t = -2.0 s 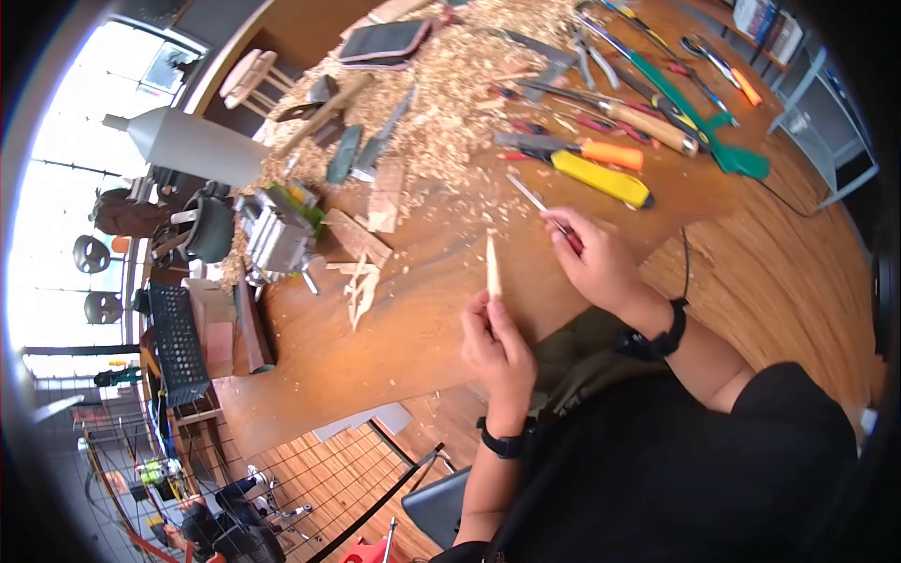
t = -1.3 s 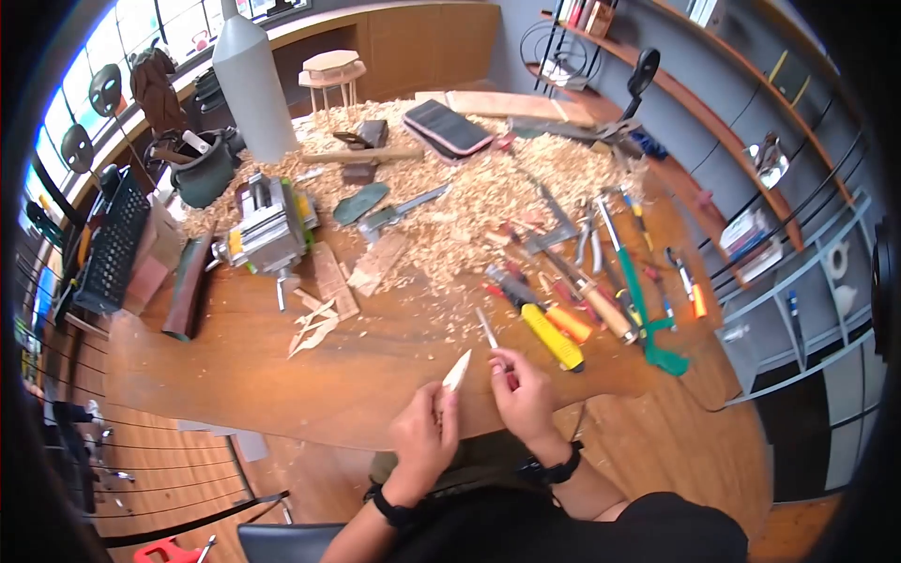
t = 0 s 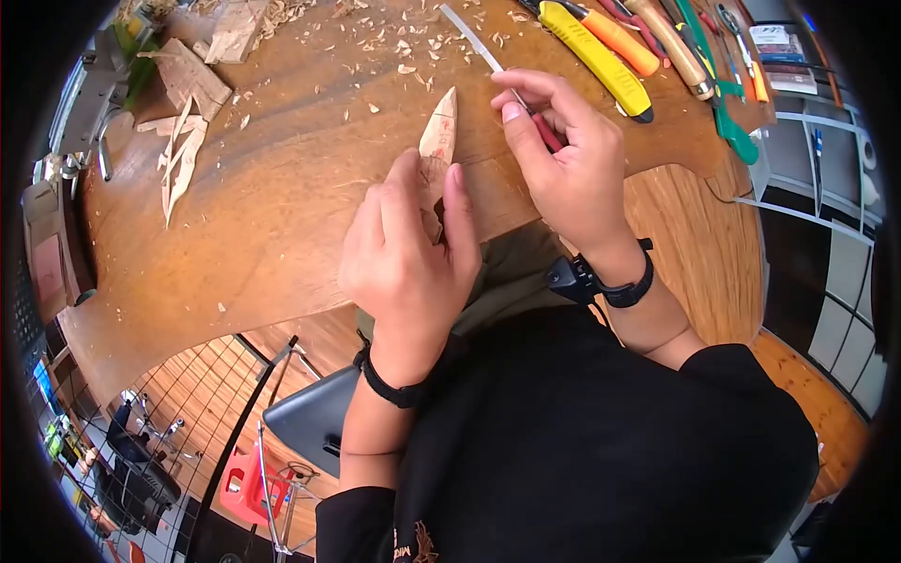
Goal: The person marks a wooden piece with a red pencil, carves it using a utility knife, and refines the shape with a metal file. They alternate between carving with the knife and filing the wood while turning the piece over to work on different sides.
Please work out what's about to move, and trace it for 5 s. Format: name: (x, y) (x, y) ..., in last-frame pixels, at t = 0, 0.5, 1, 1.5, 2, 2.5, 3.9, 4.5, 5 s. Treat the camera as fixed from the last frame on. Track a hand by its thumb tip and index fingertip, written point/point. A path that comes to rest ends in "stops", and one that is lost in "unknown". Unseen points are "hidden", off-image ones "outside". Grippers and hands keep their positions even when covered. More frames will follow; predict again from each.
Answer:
red-handled metal file: (508, 82) (518, 144) (545, 153) (511, 180) (513, 152) (500, 146) (516, 118) (511, 126) (510, 127)
left hand: (448, 173)/(415, 151) (450, 173)/(415, 149) (442, 176)/(409, 142) (435, 195)/(418, 160) (432, 193)/(418, 166) (439, 190)/(422, 171) (456, 181)/(430, 169) stops
right hand: (510, 106)/(501, 76) (525, 163)/(517, 130) (557, 168)/(550, 145) (521, 194)/(518, 179) (507, 157)/(529, 175) (505, 149)/(527, 168) (513, 137)/(522, 143) (506, 144)/(518, 147) (506, 144)/(518, 147)

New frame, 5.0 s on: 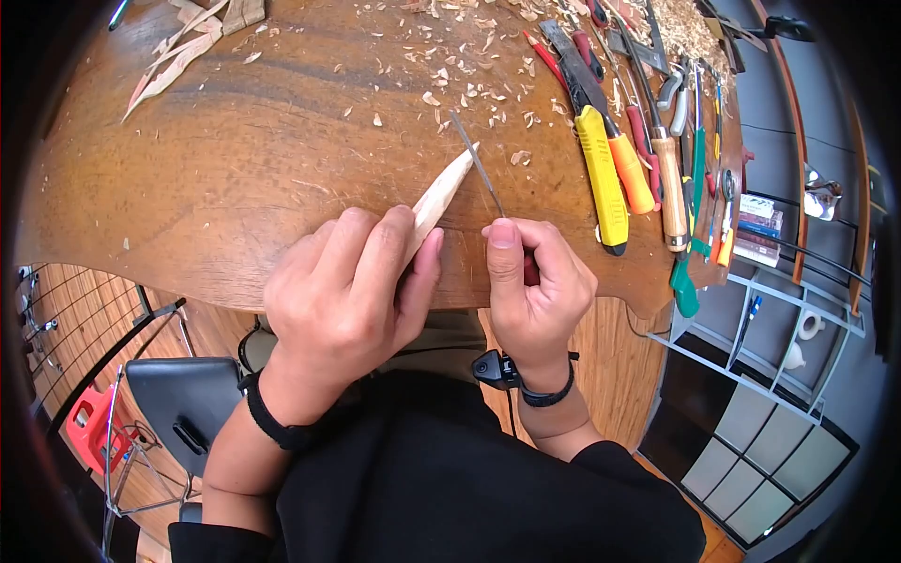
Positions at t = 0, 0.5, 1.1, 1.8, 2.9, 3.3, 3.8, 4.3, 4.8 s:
left hand: (422, 235)/(407, 216) (422, 235)/(406, 213) (401, 280)/(383, 225) (388, 303)/(390, 262) (411, 300)/(418, 269) (400, 290)/(407, 262) (395, 283)/(406, 254) (401, 280)/(398, 254) (383, 255)/(364, 253)

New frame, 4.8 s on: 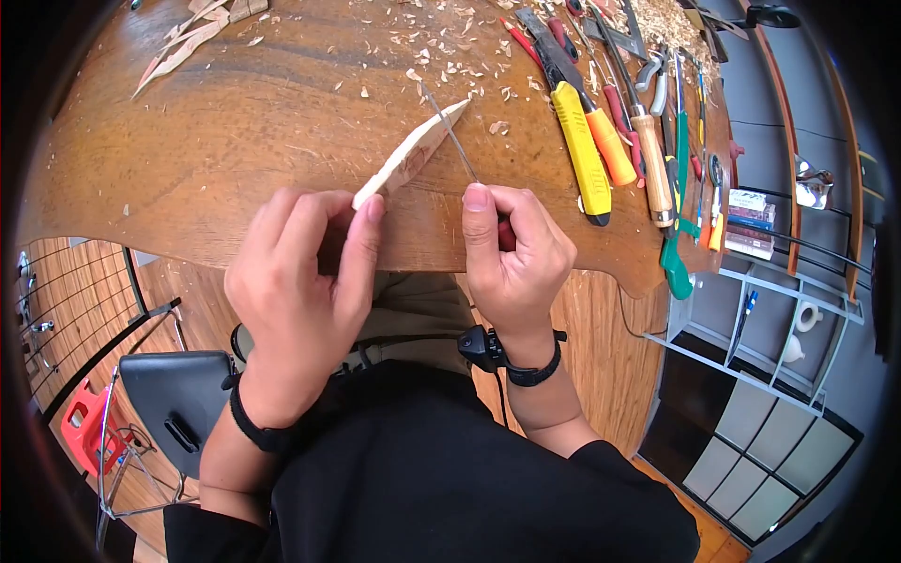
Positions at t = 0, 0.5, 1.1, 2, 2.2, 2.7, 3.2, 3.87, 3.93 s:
pointed carved wooden piece: (407, 153) (401, 148) (400, 142) (405, 149) (408, 151) (408, 151) (400, 141) (395, 141) (388, 139)
red-handled metal file: (473, 177) (477, 179) (473, 162) (466, 198) (538, 156) (514, 177) (500, 177) (466, 188) (471, 182)
left hand: (366, 211)/(348, 209) (377, 213)/(349, 179) (374, 202)/(350, 180) (372, 203)/(347, 181) (369, 204)/(347, 181) (372, 203)/(347, 181) (366, 194)/(348, 192) (359, 190)/(341, 168) (361, 188)/(339, 161)
right hand: (465, 188)/(476, 201) (476, 200)/(479, 197) (482, 174)/(486, 170) (465, 204)/(473, 208) (533, 167)/(539, 181) (500, 185)/(514, 200) (478, 197)/(492, 207) (464, 202)/(478, 205) (464, 201)/(478, 202)

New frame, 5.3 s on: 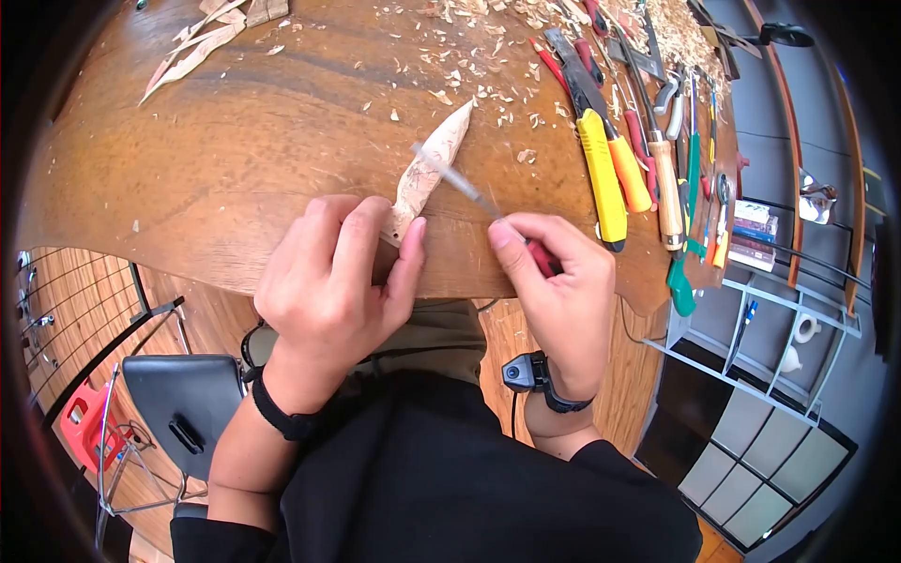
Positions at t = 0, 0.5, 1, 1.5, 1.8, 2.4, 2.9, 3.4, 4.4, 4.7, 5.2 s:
pointed carved wooden piece: hidden (429, 164) (435, 179) (438, 184) (436, 182) (432, 184) (438, 191) (445, 199) stops
red-handled metal file: (494, 214) (491, 177) (552, 143) (560, 171) (556, 177) (556, 184) (559, 187) (548, 185) (546, 192) (549, 193) (540, 189)
right hand: (494, 238)/(501, 233) (495, 211)/(516, 173) (570, 174)/(553, 161) (576, 186)/(558, 228) (575, 187)/(564, 242) (593, 187)/(568, 246) (599, 192)/(563, 250) (588, 189)/(536, 242) (578, 193)/(529, 242) (578, 194)/(528, 241) (571, 196)/(524, 238)

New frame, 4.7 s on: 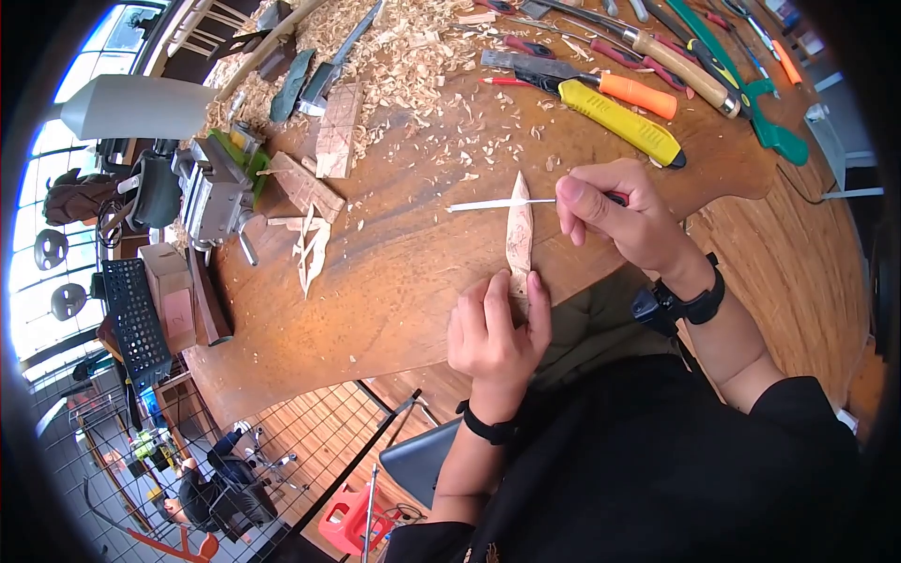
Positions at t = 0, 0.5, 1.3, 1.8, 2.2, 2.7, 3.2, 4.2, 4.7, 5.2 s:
pointed carved wooden piece: (520, 238) (518, 238) (519, 239) (518, 239) (519, 240) (509, 240) (500, 248) (479, 218) (492, 226) (490, 229)
red-handled metal file: (549, 201) (543, 203) (545, 200) (543, 202) (542, 188) (541, 171) (528, 148) (540, 136) stops
yellow utility knife: (610, 114) (610, 114) (610, 114) (610, 114) (610, 114) (610, 114) (610, 114) (610, 114) (601, 93) (567, 242)
left hand: (526, 275)/(504, 272) (525, 276)/(504, 274) (523, 277)/(502, 275) (526, 277)/(501, 273) (526, 277)/(501, 273) (523, 275)/(501, 282) (519, 274)/(499, 292) (512, 252)/(479, 260) (508, 261)/(480, 264) (508, 262)/(465, 244)

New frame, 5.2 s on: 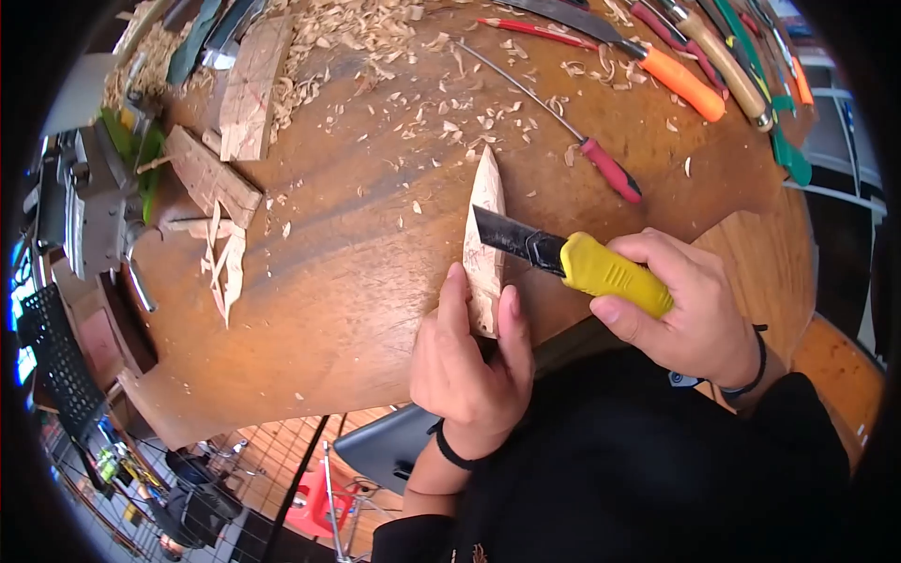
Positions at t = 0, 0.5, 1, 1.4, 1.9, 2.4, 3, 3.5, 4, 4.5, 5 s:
pointed carved wooden piece: (484, 241) (485, 248) (487, 242) (496, 242) (502, 257) (501, 253) (500, 251) (520, 263) (514, 259) (521, 264) (505, 256)
yellow utility knife: (587, 263) (591, 288) (560, 271) (587, 278) (594, 242) (581, 286) (586, 285) (589, 250) (584, 289) (596, 299) (568, 280)
left hand: (508, 286)/(450, 265) (500, 287)/(445, 252) (509, 289)/(453, 252) (511, 288)/(457, 249) (519, 298)/(462, 254) (520, 289)/(462, 252) (516, 286)/(466, 249) (523, 292)/(481, 253) (530, 292)/(472, 252) (531, 296)/(481, 262) (524, 294)/(477, 267)
right hand: (592, 302)/(611, 252) (590, 327)/(637, 296) (558, 312)/(617, 279) (578, 314)/(636, 285) (587, 271)/(638, 251) (577, 320)/(631, 291) (585, 321)/(636, 298) (591, 278)/(643, 264) (586, 326)/(637, 295) (593, 331)/(641, 304) (566, 315)/(626, 295)

